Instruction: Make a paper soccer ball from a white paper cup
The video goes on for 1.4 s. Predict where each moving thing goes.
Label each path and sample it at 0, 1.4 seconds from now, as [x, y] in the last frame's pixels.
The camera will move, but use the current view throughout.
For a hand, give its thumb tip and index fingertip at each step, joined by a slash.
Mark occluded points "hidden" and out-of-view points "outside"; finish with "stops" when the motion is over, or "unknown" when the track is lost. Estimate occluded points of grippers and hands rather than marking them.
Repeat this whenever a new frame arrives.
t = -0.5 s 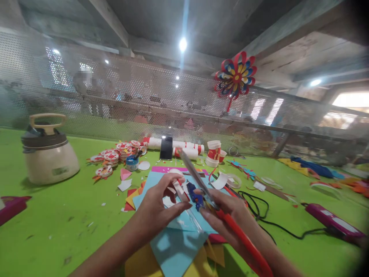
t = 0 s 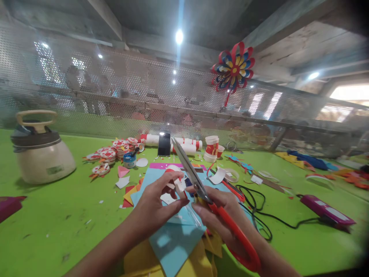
cut white and red paper cup: [180, 187] [187, 198]
red-handled scissors: [206, 200] [210, 185]
left hand: [185, 199]/[185, 177] [177, 180]/[184, 174]
right hand: [195, 209]/[183, 196] [196, 193]/[192, 181]

